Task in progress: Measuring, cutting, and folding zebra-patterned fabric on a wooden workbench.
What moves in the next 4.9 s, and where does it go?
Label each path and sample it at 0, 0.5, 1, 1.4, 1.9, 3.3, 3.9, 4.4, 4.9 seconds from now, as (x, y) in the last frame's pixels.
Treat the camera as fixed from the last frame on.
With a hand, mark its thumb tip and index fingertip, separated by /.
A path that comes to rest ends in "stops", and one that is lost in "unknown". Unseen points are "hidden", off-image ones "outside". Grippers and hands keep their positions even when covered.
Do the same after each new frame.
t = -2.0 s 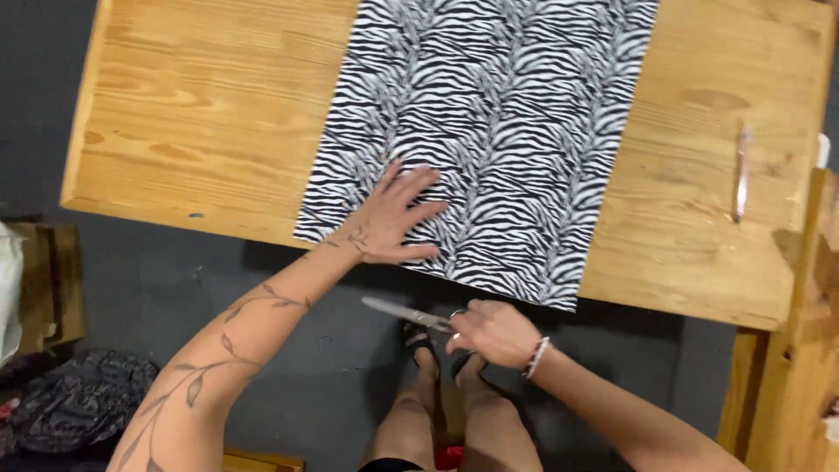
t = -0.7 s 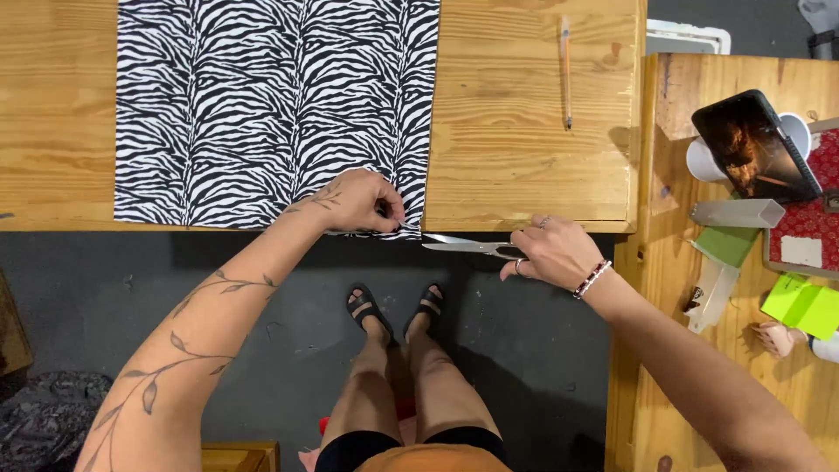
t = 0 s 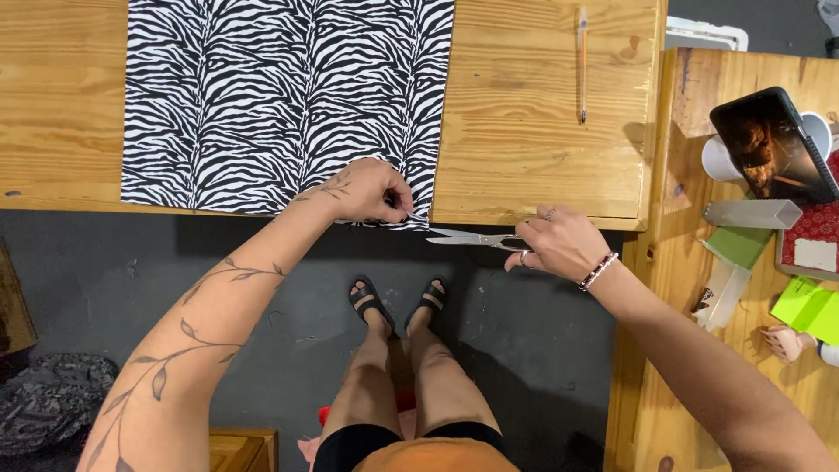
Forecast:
zebra-patterned fabric: (286, 102) (286, 107) (284, 110) (284, 108) (284, 113) (272, 106) (266, 48) (269, 64) (269, 66)
metal scissors: (488, 240) (460, 232) (459, 232) (446, 230) (438, 229) (395, 228) (379, 223) (366, 225) (352, 224)
left hand: (403, 219)/(409, 212) (417, 222)/(412, 218) (408, 218)/(414, 215) (411, 218)/(414, 216) (411, 217)/(415, 217) (352, 185)/(370, 141) stops
right hand: (508, 259)/(533, 239) (485, 246)/(501, 222) (488, 240)/(507, 225) (471, 239)/(491, 225) (460, 238)/(480, 225) (413, 244)/(439, 224) (397, 235)/(415, 219) (383, 236)/(402, 220) (367, 236)/(388, 221)

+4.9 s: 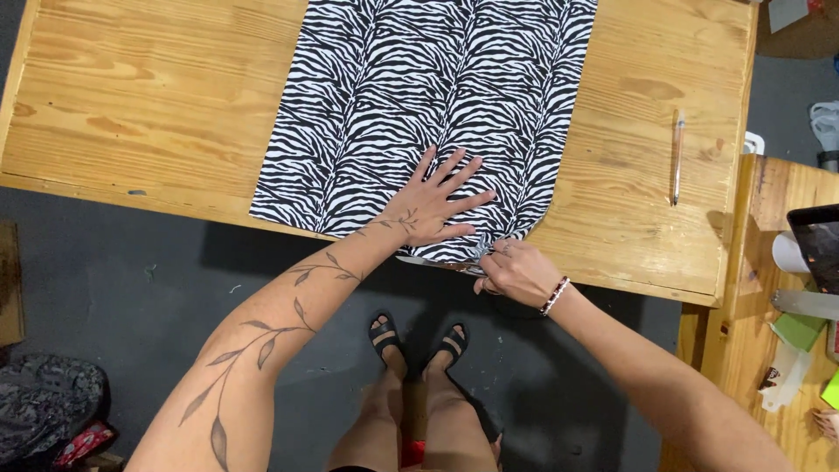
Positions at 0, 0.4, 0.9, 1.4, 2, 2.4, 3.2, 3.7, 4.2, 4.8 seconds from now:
zebra-patterned fabric: (426, 118) (428, 117) (430, 117) (432, 110) (433, 112) (435, 114) (444, 111) (445, 114) (449, 114) (444, 94)
metal scissors: (459, 266) (448, 265) (440, 262) (425, 257) (414, 254) (400, 251) (376, 244) (364, 240) (348, 237) (332, 233)
right hand: (473, 280)/(495, 269) (463, 282)/(482, 264) (455, 285)/(478, 265) (444, 276)/(464, 258) (427, 271)/(451, 252) (409, 269)/(434, 247) (394, 264)/(419, 243) (377, 261)/(400, 239) (361, 257)/(381, 236) (349, 262)/(370, 233)

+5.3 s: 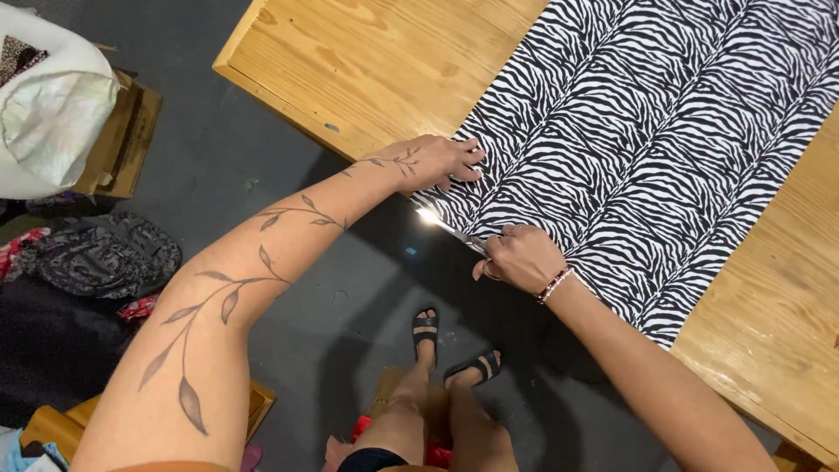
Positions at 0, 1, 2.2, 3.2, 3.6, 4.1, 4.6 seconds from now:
zebra-patterned fabric: (640, 147) (648, 144) (668, 114) (689, 105) (689, 103) (682, 103) (703, 100)
metal scissors: (469, 241) (465, 247) (461, 218) (610, 177) (612, 190) (610, 185) (582, 199)
left hand: (443, 185)/(476, 176) (444, 187)/(479, 177) (443, 200)/(438, 169) (484, 226)/(500, 165) (470, 209)/(504, 163) (475, 210)/(501, 172) (474, 179)/(497, 163)
right hand: (474, 268)/(504, 255) (468, 277)/(495, 265) (482, 245)/(500, 224) (557, 192)/(576, 197) (552, 199)/(579, 204) (550, 206)/(580, 211) (531, 228)/(581, 204)

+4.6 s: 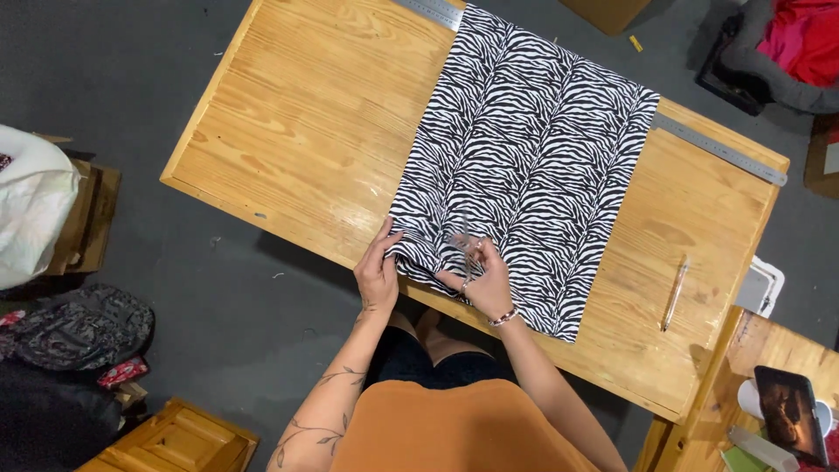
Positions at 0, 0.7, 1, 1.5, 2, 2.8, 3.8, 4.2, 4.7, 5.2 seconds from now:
zebra-patterned fabric: (524, 176) (542, 180) (543, 193) (538, 199) (528, 197) stops
metal scissors: (467, 249) (496, 221) (512, 248) (544, 267) (551, 313) (534, 330) (514, 321) (507, 320) stops
left hand: (390, 249)/(404, 236) (432, 256)/(463, 233) (418, 263)/(453, 263) (447, 284)/(459, 269) (442, 297)/(457, 284) (442, 299)/(459, 288) (446, 322)/(466, 307) (440, 319)/(464, 302) (442, 322)/(465, 308) (442, 319)/(466, 308)
right hand: (436, 275)/(468, 251) (505, 245)/(511, 241) (521, 274)/(534, 266) (508, 298)/(533, 291) (572, 380)/(584, 350) (568, 387)/(591, 360) (559, 366)/(562, 329) (554, 366)/(552, 330) (547, 373)/(548, 337) (547, 365)/(556, 333)

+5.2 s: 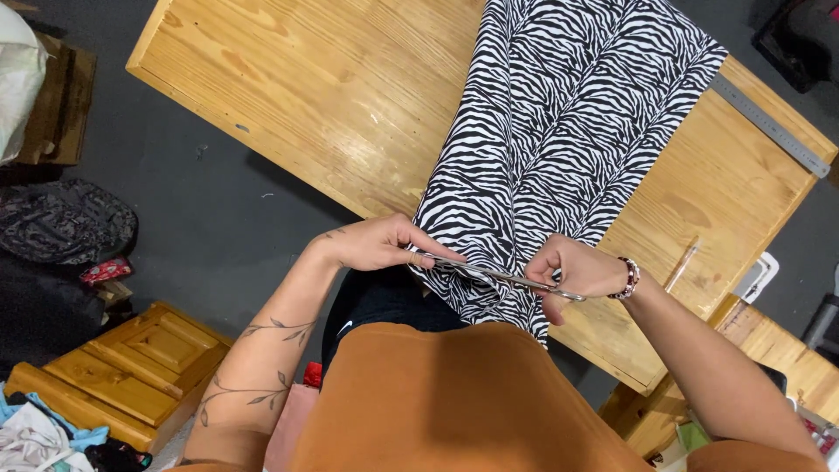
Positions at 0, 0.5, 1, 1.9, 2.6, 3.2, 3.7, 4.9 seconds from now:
zebra-patterned fabric: (560, 144) (559, 144) (561, 141) (569, 143) (533, 140) (504, 150) (516, 134) (429, 68)
metal scissors: (501, 277) (498, 276) (499, 275) (537, 230) (634, 225) stops
left hand: (436, 267)/(465, 260) (437, 266)/(466, 258) (436, 262)/(463, 255) (439, 251)/(464, 248) (359, 230)/(372, 216) (320, 202)/(320, 197) (361, 181)/(354, 151) (336, 226)/(328, 234)
right hand: (539, 329)/(555, 297) (536, 325)/(556, 298) (532, 322)/(556, 298) (527, 267)/(546, 268) (607, 250)/(618, 251) (597, 259)/(613, 251) (511, 305)/(525, 308) (587, 205)/(593, 201)

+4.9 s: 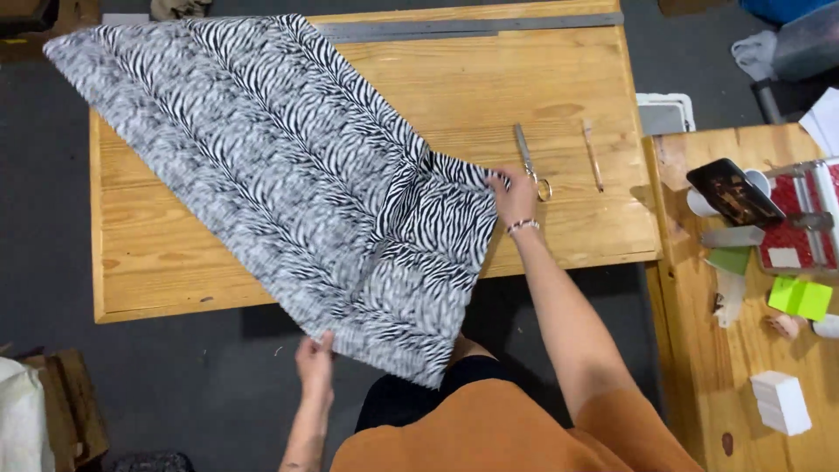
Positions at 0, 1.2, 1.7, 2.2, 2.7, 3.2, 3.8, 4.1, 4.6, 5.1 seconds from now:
zebra-patterned fabric: (308, 177) (334, 217) (349, 194) (340, 186) (329, 201) (328, 221) (323, 214) (321, 210) (316, 208) (315, 216)
left hand: (329, 334)/(327, 345) (419, 242)/(369, 196) (520, 108)/(511, 97) (521, 109)/(516, 114) (510, 106)/(508, 98) (439, 112)/(436, 109) (446, 104)/(445, 108) (403, 99)/(402, 105) (331, 113)/(336, 115) (333, 109)/(340, 116)
right hand: (489, 178)/(491, 173) (533, 114)/(544, 110) (515, 116)/(531, 109) (529, 109)/(531, 104) (579, 91)/(575, 94) (451, 125)/(454, 125) (456, 111)/(459, 109) (445, 117)/(445, 117) (347, 136)/(350, 135) (353, 126)/(354, 127)

